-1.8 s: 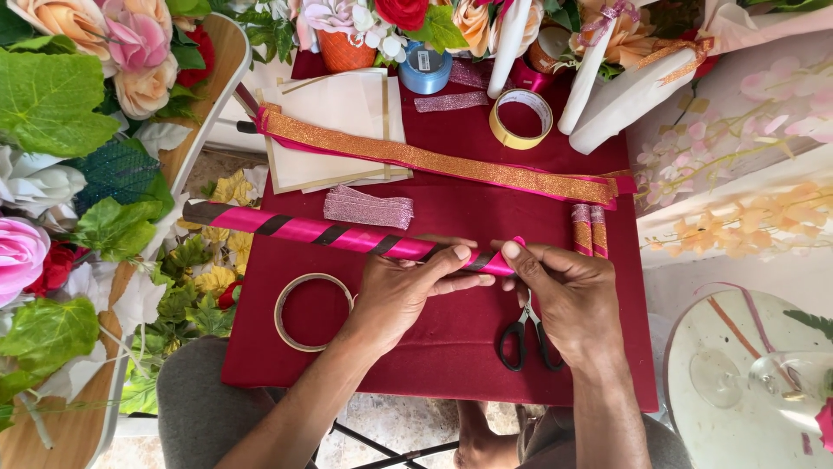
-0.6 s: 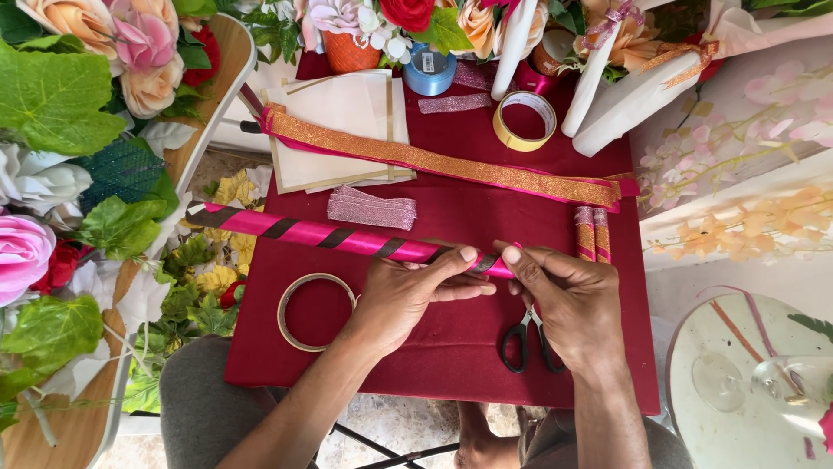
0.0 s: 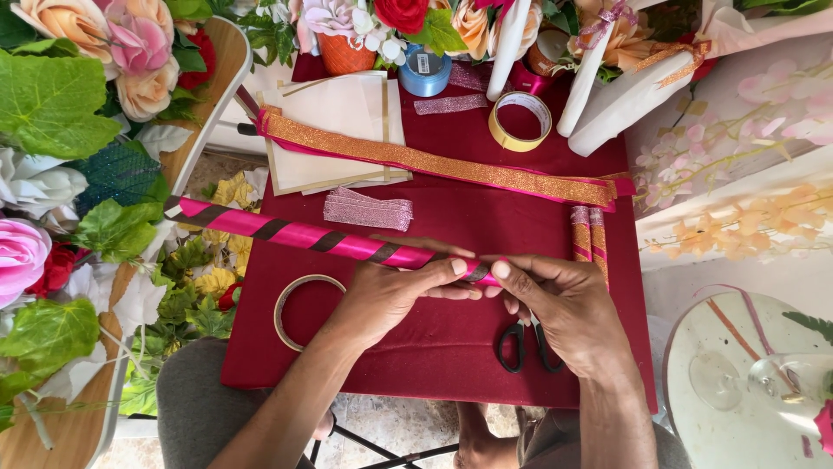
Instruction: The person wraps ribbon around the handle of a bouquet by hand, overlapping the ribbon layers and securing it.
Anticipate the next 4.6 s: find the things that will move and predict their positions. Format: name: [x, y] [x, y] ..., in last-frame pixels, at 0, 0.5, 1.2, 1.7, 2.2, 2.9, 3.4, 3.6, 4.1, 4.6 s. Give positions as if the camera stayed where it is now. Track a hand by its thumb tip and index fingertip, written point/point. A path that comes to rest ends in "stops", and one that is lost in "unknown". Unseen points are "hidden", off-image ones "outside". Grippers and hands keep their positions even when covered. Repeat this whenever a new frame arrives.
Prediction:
dark stick wrapped in pink ribbon: [341, 244] [337, 241] [337, 249] [359, 251] [359, 253] [357, 264] [392, 280] [382, 278] [352, 272] [351, 265]
left hand: [470, 267]/[476, 255] [486, 284]/[480, 249] [488, 290]/[479, 255] [490, 275]/[485, 255] [484, 273]/[477, 259] [469, 287]/[459, 278] [484, 301]/[471, 294] [490, 309]/[484, 294] [510, 321]/[508, 298] [505, 315]/[501, 291]
right hand: [498, 268]/[490, 256] [491, 271]/[490, 248] [497, 273]/[498, 238] [489, 274]/[501, 228] [518, 263]/[503, 237] outside outside outside outside [570, 349]/[568, 338]

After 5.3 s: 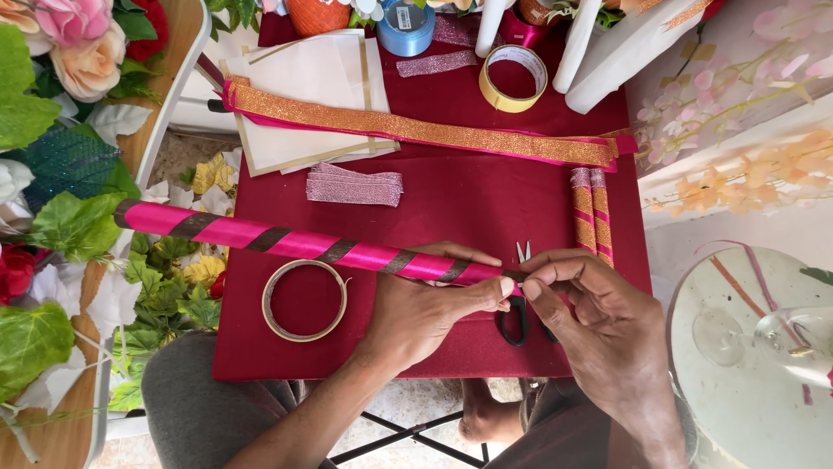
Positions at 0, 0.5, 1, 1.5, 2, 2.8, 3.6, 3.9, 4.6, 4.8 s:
dark stick wrapped in pink ribbon: [328, 249] [324, 251] [321, 253] [340, 246] [357, 221] [357, 201] [280, 271] [245, 280] [249, 279] [254, 279]
left hand: [507, 288]/[495, 265] [502, 288]/[492, 265] [466, 278]/[488, 269] [506, 304]/[502, 276] [495, 296]/[497, 276] [452, 260]/[453, 257] [204, 142]/[252, 175] [162, 130]/[212, 171] [185, 139]/[225, 177] [201, 137]/[243, 178]
right hand: [530, 294]/[528, 283] [520, 294]/[522, 281] [519, 297]/[515, 274] [527, 290]/[529, 296] [525, 284]/[512, 300] [501, 297]/[495, 297] [412, 265]/[409, 255] [299, 119]/[297, 94] [278, 95]/[266, 88] [270, 67]/[257, 56]

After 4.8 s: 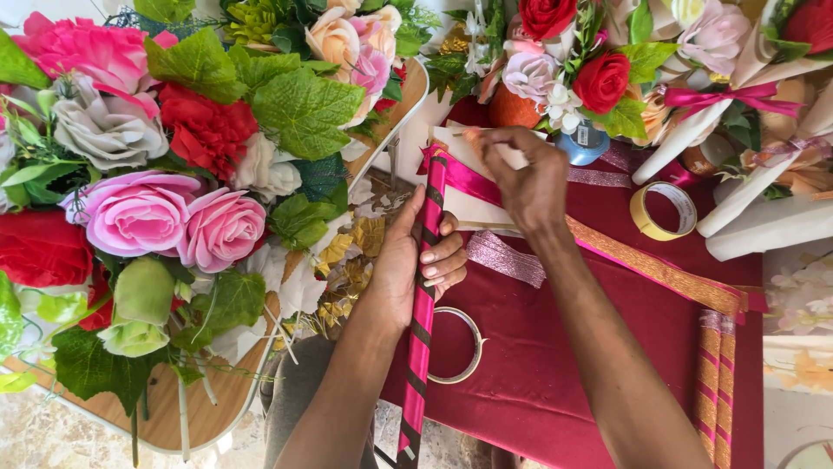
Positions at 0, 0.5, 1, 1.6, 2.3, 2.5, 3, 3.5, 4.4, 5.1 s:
dark stick wrapped in pink ribbon: [422, 313] [484, 355] [550, 417] [586, 422] [587, 428] [593, 419] [595, 410] [598, 410] [598, 409] [550, 398]
orange-gold glitter ribbon: [599, 242] [621, 387] outside [662, 420] [646, 422] [644, 422] [630, 419] [630, 419] [631, 419] [629, 426]
left hand: [422, 187]/[446, 229] [517, 227]/[530, 278] [619, 312]/[641, 375] [678, 373]/[683, 385] [675, 367]/[665, 408] [690, 375]/[682, 396] [688, 382]/[682, 385] [696, 388]/[695, 381] [687, 389]/[691, 382] [662, 389]/[652, 378]

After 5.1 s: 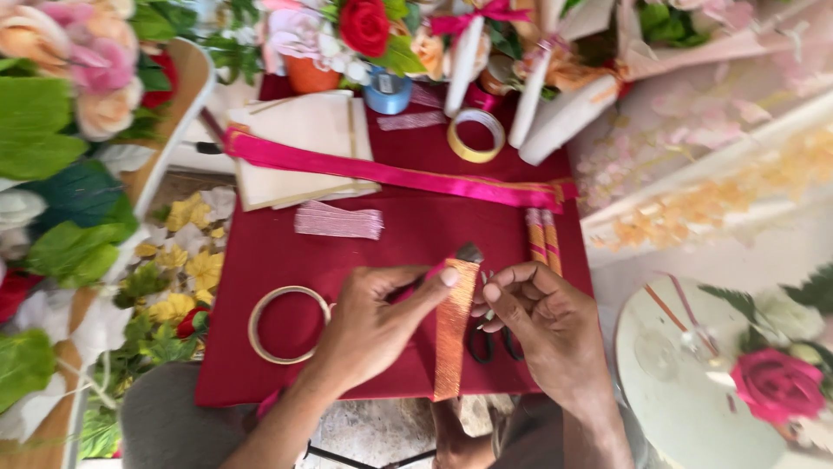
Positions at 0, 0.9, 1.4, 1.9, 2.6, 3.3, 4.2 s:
dark stick wrapped in pink ribbon: [364, 332] [393, 306] [406, 316] [368, 355] [345, 342] stops
orange-gold glitter ribbon: [450, 328] [449, 329] [463, 336] [453, 346] [441, 336] [446, 334] [459, 327]
left hand: [447, 285]/[457, 279] [446, 296]/[446, 301] [460, 306]/[443, 346] [471, 326]/[472, 328] [467, 304]/[423, 345] [470, 306]/[437, 342] [470, 309]/[439, 303]
right hand: [490, 297]/[490, 295] [694, 468]/outside outside [644, 407]/[633, 407] [487, 298]/[475, 287] [484, 297]/[477, 292] [483, 299]/[473, 265]

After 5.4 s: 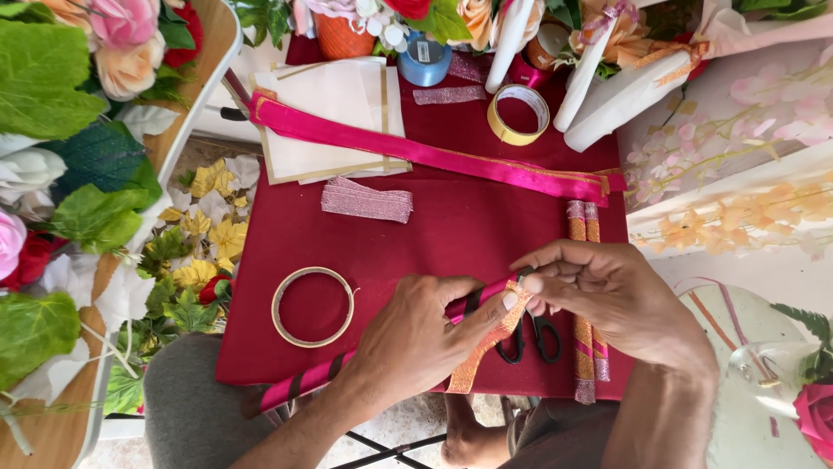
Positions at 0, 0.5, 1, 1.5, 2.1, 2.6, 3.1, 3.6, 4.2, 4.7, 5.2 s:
dark stick wrapped in pink ribbon: [391, 341] [404, 354] [416, 350] [418, 349] [424, 356] [447, 340] [441, 339] [430, 338] stops
orange-gold glitter ribbon: [487, 339] [482, 317] [493, 312] [495, 313] [505, 319] [528, 311] [502, 310] stops
left hand: [515, 303]/[462, 340] [482, 252]/[480, 298] [464, 225]/[465, 300] [466, 228]/[452, 301] [471, 235]/[452, 311] [485, 254]/[473, 340] [484, 248]/[467, 323] [460, 229]/[444, 307] [459, 227]/[442, 307] [463, 227]/[442, 310] [462, 232]/[439, 315]
right hand: [531, 291]/[509, 267] [487, 281]/[478, 283] [482, 272]/[476, 283] [481, 272]/[479, 282] [484, 277]/[470, 276] [509, 266]/[506, 279] [497, 265]/[493, 272] [488, 268]/[487, 282] stops

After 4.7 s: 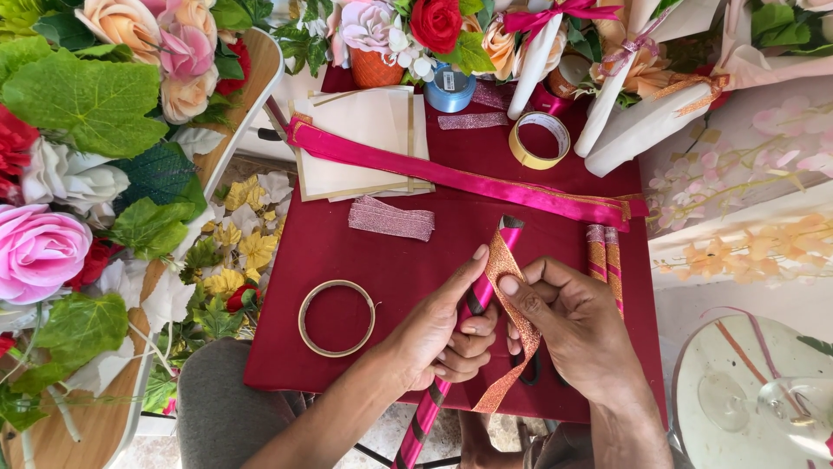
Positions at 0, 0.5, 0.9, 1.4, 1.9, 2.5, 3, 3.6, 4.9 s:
dark stick wrapped in pink ribbon: [452, 352] [454, 356] [455, 356] [465, 353] [463, 348] [459, 342] [461, 343] [463, 349] [463, 329]
orange-gold glitter ribbon: [526, 328] [527, 333] [529, 335] [543, 341] [536, 332] [526, 333] [529, 336] [535, 344] [530, 327]
left hand: [484, 246]/[463, 326] [484, 251]/[459, 330] [487, 260]/[459, 336] [494, 260]/[477, 346] [501, 267]/[473, 339] [482, 248]/[464, 324] [482, 250]/[461, 326] [487, 260]/[464, 334] [481, 250]/[466, 323]
right hand: [505, 286]/[506, 303] [503, 289]/[506, 307] [506, 295]/[509, 309] [512, 298]/[497, 297] [509, 289]/[501, 289] [505, 289]/[502, 303] [502, 288]/[506, 310] [506, 298]/[489, 290] [510, 290]/[507, 306]

